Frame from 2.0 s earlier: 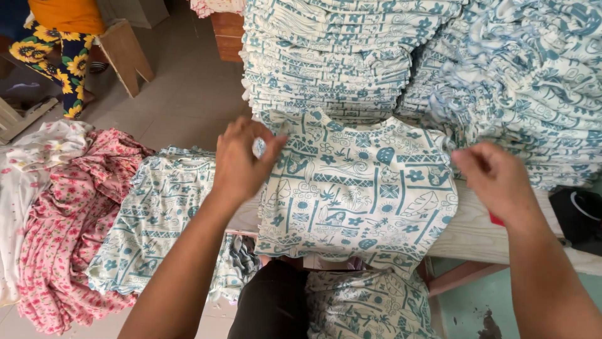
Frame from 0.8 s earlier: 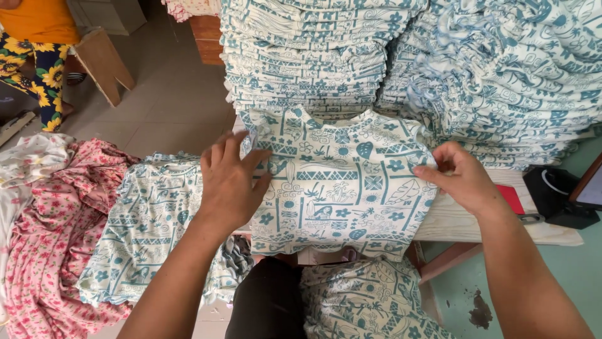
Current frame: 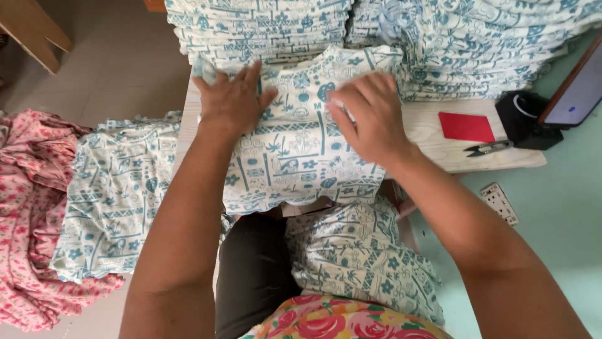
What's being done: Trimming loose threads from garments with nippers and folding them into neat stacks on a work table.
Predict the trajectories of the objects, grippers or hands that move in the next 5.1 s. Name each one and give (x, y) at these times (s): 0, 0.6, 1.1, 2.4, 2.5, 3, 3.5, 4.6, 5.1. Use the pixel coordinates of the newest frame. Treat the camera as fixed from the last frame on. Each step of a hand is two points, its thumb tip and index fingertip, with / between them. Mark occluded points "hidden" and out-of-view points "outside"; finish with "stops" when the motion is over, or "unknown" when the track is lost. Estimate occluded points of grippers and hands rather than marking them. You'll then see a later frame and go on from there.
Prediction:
white and teal printed pants: (357, 254) (350, 266) (352, 262) (581, 293) (569, 301) (576, 237) outside (586, 230) (573, 245)
left hand: (275, 86)/(255, 56) (302, 251)/(303, 255) (295, 241)/(293, 244) outside outside (533, 165)/(549, 163) (559, 165)/(544, 157) (514, 157)/(548, 160) (523, 198)/(577, 206)
right hand: (326, 111)/(330, 111) (409, 279)/(404, 283) (407, 263)/(403, 267) outside outside outside outside outside outside

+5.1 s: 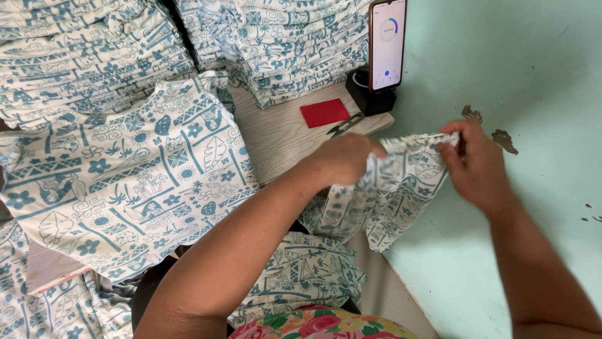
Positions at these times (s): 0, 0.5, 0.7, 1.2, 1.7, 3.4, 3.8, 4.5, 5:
white and teal printed pants: (390, 188) (364, 199) (363, 194) (366, 192) (469, 155) (142, 334) (279, 263) (265, 275) (184, 172)
left hand: (341, 164)/(386, 155) (368, 169)/(386, 144) (363, 156)/(382, 131) (333, 159)/(353, 135) (346, 215)/(363, 215) outside (264, 281)/(270, 242) (209, 306)/(214, 281) (45, 245)/(0, 155)
right hand: (442, 147)/(446, 136) (378, 195)/(389, 183) (374, 205)/(377, 202) (420, 201)/(407, 196) (428, 203)/(421, 201) (255, 217)/(253, 218) (314, 215)/(310, 234) (304, 248)/(300, 232) (300, 144)/(297, 112)

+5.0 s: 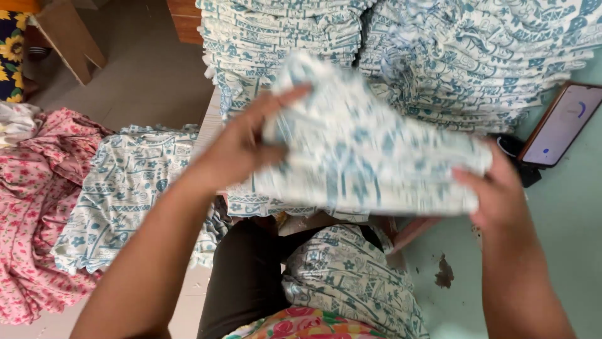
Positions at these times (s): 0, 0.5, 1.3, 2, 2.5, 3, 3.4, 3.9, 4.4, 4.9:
white and teal printed top: (259, 193) (259, 193) (306, 174) (309, 124) (305, 140) (288, 132) (317, 129) (335, 98) (347, 91) (335, 89)
white and teal printed pants: (362, 151) (311, 111) (307, 106) hidden hidden hidden hidden hidden hidden hidden
left hand: (280, 156)/(306, 86) (246, 118)/(244, 88) (234, 221)/(238, 217) (235, 86)/(237, 65) (261, 96)/(256, 112) (159, 234)/(153, 228) (185, 205)/(165, 183) (253, 131)/(243, 106) (257, 127)/(246, 106) (161, 255)/(156, 236)
right hand: (452, 172)/(459, 144) (378, 104)/(388, 93) (382, 236)/(371, 228) (386, 93)/(384, 85) unknown

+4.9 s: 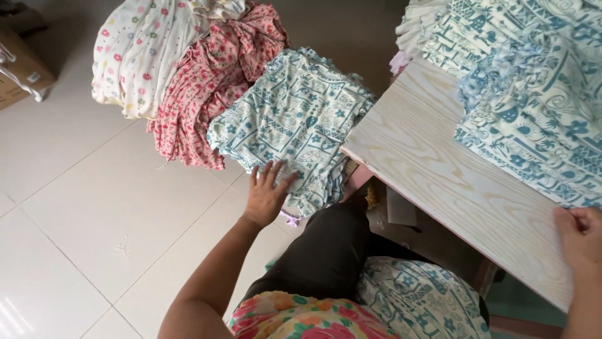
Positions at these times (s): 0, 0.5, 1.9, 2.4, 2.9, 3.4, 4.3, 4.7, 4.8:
white and teal printed top: (293, 127) (339, 197) (343, 186) (327, 149) (525, 213) (540, 272) (463, 241) (473, 241) (474, 239)
left hand: (286, 192)/(293, 175) (398, 196)/(400, 195) (250, 169)/(260, 165) (159, 125)/(176, 121) (452, 17)/outside (423, 267)/(442, 268) (478, 171)/(480, 172) (502, 169)/(503, 172) (499, 165)/(497, 170)
right hand: (560, 210)/(566, 217) (407, 221)/(412, 187) (476, 176)/(461, 159) (473, 216)/(455, 221) outside outside (591, 224)/(563, 218) (591, 214)/(574, 211) (590, 218)/(569, 215)

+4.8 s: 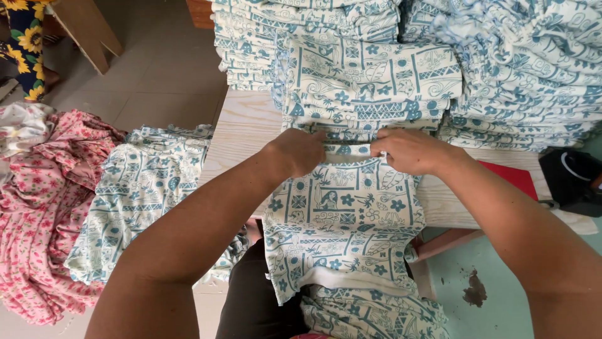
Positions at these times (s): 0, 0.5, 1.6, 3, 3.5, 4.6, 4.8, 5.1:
white and teal printed top: (340, 217) (343, 213) (353, 215) stops
white and teal printed pants: (374, 315) (374, 315) (364, 324) outside outside outside outside outside
left hand: (302, 158)/(308, 160) (298, 142)/(313, 122) (336, 283)/(348, 288) (344, 274)/(348, 252) outside/(373, 335) outside outside (562, 271)/(571, 247)
right hand: (387, 156)/(380, 160) (400, 148)/(386, 134) outside/(375, 323) outside outside outside outside outside

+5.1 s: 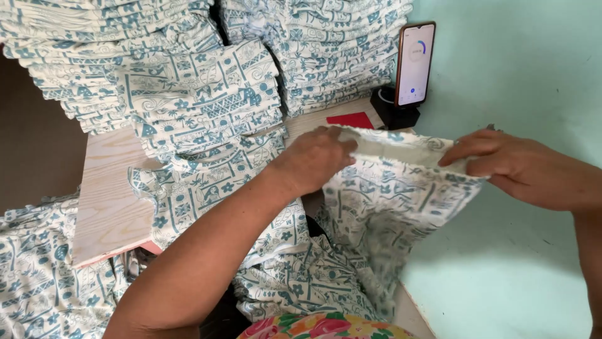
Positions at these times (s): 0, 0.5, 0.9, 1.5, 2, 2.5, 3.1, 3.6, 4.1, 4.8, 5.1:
white and teal printed pants: (395, 193) (403, 171) (394, 191) (388, 201) (369, 196) (371, 190) (360, 191) (368, 205) (381, 276) (420, 189) (413, 136)
left hand: (349, 161)/(354, 144) (350, 135)/(334, 133) (356, 158)/(361, 167) (411, 173)/(402, 156) (361, 165)/(384, 143) (355, 160)/(388, 143) (338, 158)/(378, 144) (325, 175)/(355, 154) (330, 248)/(366, 242) (393, 161)/(452, 154) (394, 33)/outside
right hand: (483, 165)/(475, 181) (497, 164)/(476, 159) (458, 163)/(456, 155) (393, 205)/(388, 200) (384, 214)/(387, 208) (389, 218)/(388, 207) (389, 208)/(385, 204) (411, 196)/(399, 194) (434, 278)/(430, 275) (454, 212)/(445, 198) (424, 207)/(419, 177)

